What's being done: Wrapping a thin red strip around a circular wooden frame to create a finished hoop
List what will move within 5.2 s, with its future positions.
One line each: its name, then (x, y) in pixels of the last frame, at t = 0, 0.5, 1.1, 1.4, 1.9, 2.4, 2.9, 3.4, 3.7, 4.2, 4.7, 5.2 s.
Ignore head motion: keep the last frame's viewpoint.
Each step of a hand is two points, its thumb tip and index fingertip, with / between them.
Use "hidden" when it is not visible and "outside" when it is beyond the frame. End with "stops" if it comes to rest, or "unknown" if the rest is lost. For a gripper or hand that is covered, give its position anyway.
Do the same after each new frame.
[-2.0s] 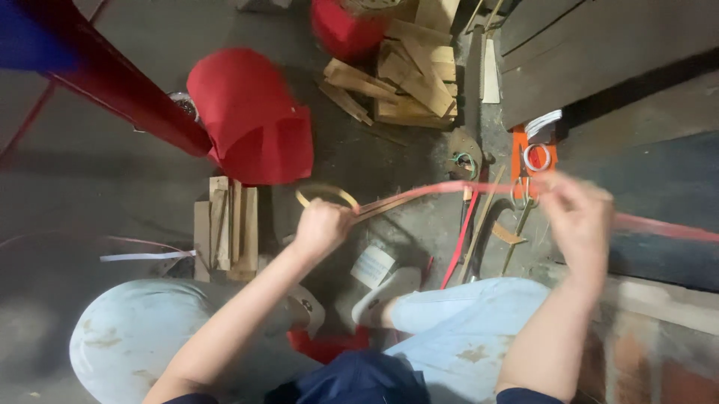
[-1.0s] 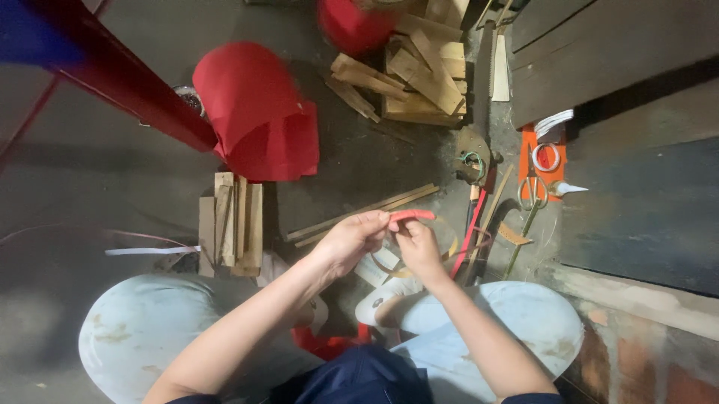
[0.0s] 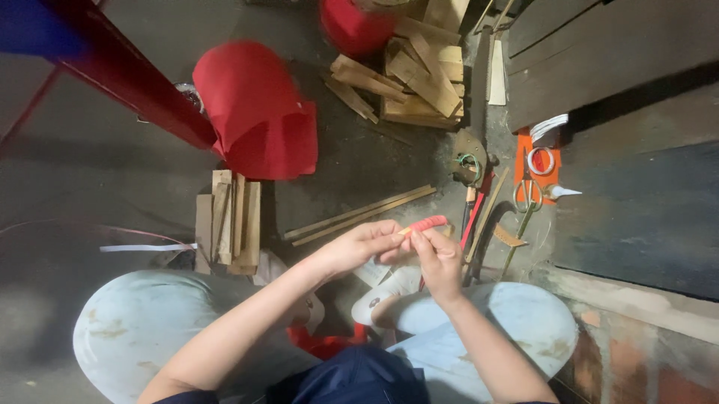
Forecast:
wooden hoop partly wrapped in red: (418, 230) (382, 190) (387, 211) (358, 226) (398, 231) (405, 237) (405, 217) (384, 200) (378, 203) (397, 245) (413, 243) (414, 234)
thin red strip: (427, 227) (419, 209) (404, 194) (441, 230) (360, 174) (405, 214) (409, 218) (408, 176) (395, 185) (403, 158) (371, 175) (502, 257)
left hand: (404, 236)/(402, 253) (389, 226)/(384, 227) (399, 260)/(390, 250) (377, 256)/(368, 257) (384, 210)/(380, 225) (385, 214)/(384, 227) (394, 227)/(390, 232) (394, 235)/(385, 236) (395, 240)/(385, 243) (396, 241)/(406, 243) (395, 222)/(393, 237) (394, 221)/(399, 230)
right hand: (414, 231)/(405, 247) (406, 239)/(392, 242) (411, 224)/(397, 230) (481, 207)/(476, 209) (402, 236)/(395, 220) (387, 229)/(382, 235) (398, 236)/(390, 254) (415, 230)/(401, 243) (408, 228)/(397, 242) (528, 180)/(550, 167) (382, 229)/(378, 199) (404, 237)/(397, 234)

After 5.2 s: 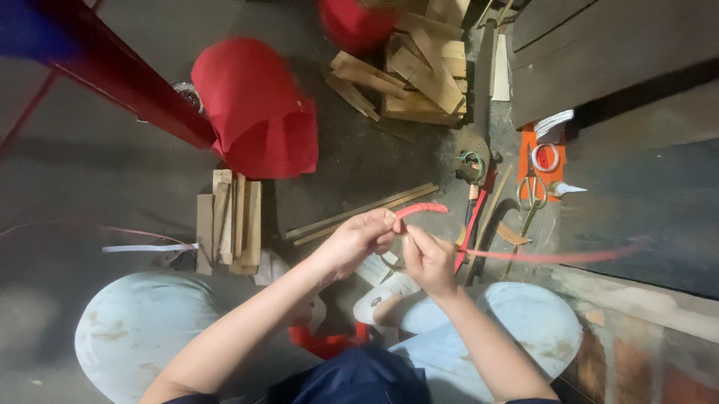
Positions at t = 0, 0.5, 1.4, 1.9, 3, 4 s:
wooden hoop partly wrapped in red: (416, 233) (416, 230) (355, 206) (404, 224) (412, 214) (370, 199)
thin red strip: (506, 256) (466, 176) (420, 235) (360, 174) (425, 181) (427, 207)
left hand: (395, 220)/(401, 229) (407, 236)/(403, 242) (375, 237)/(366, 246) (383, 204)/(384, 216) (404, 236)/(399, 242) (387, 227)/(383, 224)
right hand: (406, 236)/(398, 232) (409, 240)/(400, 253) (446, 226)/(449, 235) (402, 242)/(389, 234) (408, 232)/(403, 239) (409, 240)/(406, 238)

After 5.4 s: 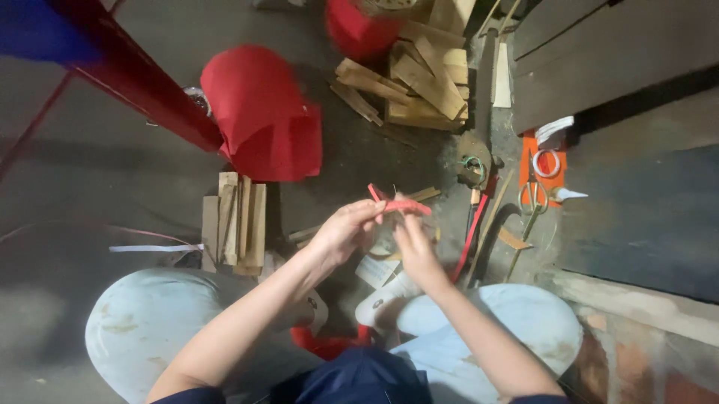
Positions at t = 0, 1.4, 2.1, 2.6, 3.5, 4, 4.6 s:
wooden hoop partly wrapped in red: (402, 228) (360, 185) (408, 246) (403, 228) (409, 235) (412, 231) (397, 209)
thin red strip: (376, 194) (401, 223) (410, 221) (400, 204) (449, 246) (408, 206) (372, 186)
left hand: (385, 204)/(384, 217) (382, 211)/(380, 205) (409, 262)/(400, 265) (390, 215)/(389, 224) (393, 215)/(390, 224) (387, 205)/(390, 217) (398, 226)/(397, 231)
right hand: (394, 233)/(396, 206) (413, 240)/(408, 244) (410, 204)/(412, 203) (404, 252)/(397, 251) (394, 222)/(388, 223) (399, 218)/(387, 215) (411, 234)/(404, 231)

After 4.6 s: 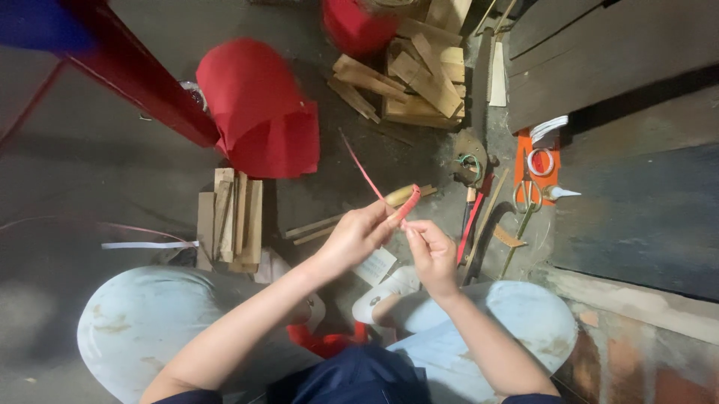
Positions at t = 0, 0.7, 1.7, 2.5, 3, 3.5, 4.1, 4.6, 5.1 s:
wooden hoop partly wrapped in red: (395, 205) (367, 201) (404, 233) (401, 228) (379, 202) (364, 194) (373, 204) (391, 213) (393, 214)
thin red strip: (371, 182) (396, 213) (399, 208) (403, 204) (362, 181) (393, 208) (358, 171) (338, 130) (350, 125)
left hand: (397, 222)/(396, 228) (386, 243)/(379, 241) (383, 204)/(382, 216) (381, 209)/(383, 198) (386, 215)/(385, 211) (377, 231)/(379, 228) (375, 200)/(371, 213) (355, 187)/(358, 194) (360, 187)/(365, 198)
right hand: (410, 231)/(402, 227) (395, 228)/(392, 232) (369, 218)/(363, 208) (394, 217)/(389, 217) (394, 223)/(385, 223) (396, 217)/(388, 222) (533, 171)/(484, 151) (425, 194)/(410, 190) (431, 190)/(421, 213)

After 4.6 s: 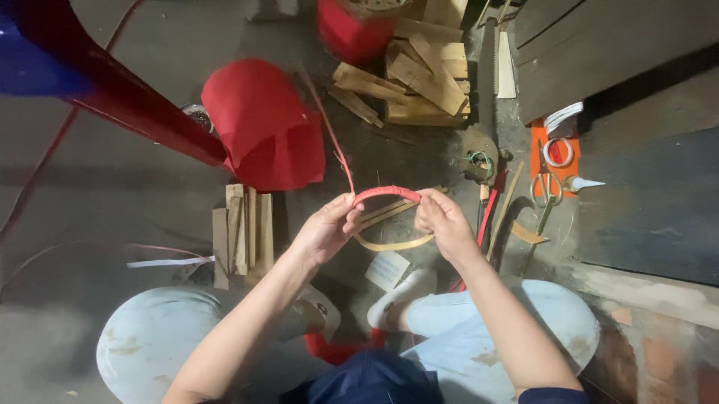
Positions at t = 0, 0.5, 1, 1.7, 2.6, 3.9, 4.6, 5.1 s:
wooden hoop partly wrapped in red: (393, 219) (394, 220) (397, 220) (395, 214) (385, 197) (374, 188) (354, 173) (360, 170)
thin red strip: (334, 140) (344, 135) (357, 138) (333, 128) (320, 136) (306, 129) (267, 119) (288, 121)
left hand: (355, 195)/(358, 202) (359, 196)/(364, 206) (363, 198)/(367, 208) (354, 192)/(362, 203) (336, 182)/(346, 192) (323, 170)/(333, 183) (303, 163)/(316, 175) (306, 161)/(319, 172)
right hand: (427, 197)/(412, 195) (433, 194)/(424, 218) (443, 190)/(443, 221) (455, 187)/(439, 218) (442, 199)/(414, 225) (456, 200)/(403, 193) (407, 201)/(422, 181) (384, 229)/(378, 231)

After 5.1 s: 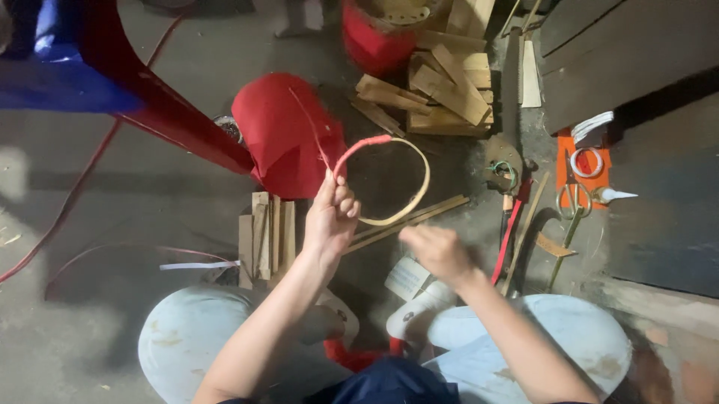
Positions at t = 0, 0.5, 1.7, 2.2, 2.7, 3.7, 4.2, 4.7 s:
wooden hoop partly wrapped in red: (382, 180) (412, 192) (403, 228) (403, 250) (407, 257) (388, 246) (386, 232) (403, 235)
thin red strip: (315, 132) (327, 127) (391, 114) (432, 157) (410, 129) (355, 137) (372, 142) (363, 171)
left hand: (330, 171)/(342, 181) (360, 180)/(372, 192) (390, 232)/(377, 241) (406, 262)/(393, 266) (402, 272)/(405, 266) (415, 284)/(390, 292) (402, 264)/(380, 277) (363, 214)/(349, 258)
right hand: (405, 238)/(399, 240) (481, 189)/(434, 197) (423, 222)/(415, 204) (420, 206)/(412, 224) (421, 200)/(415, 216) (384, 228)/(391, 256) (452, 185)/(433, 187) (451, 203)/(430, 213)

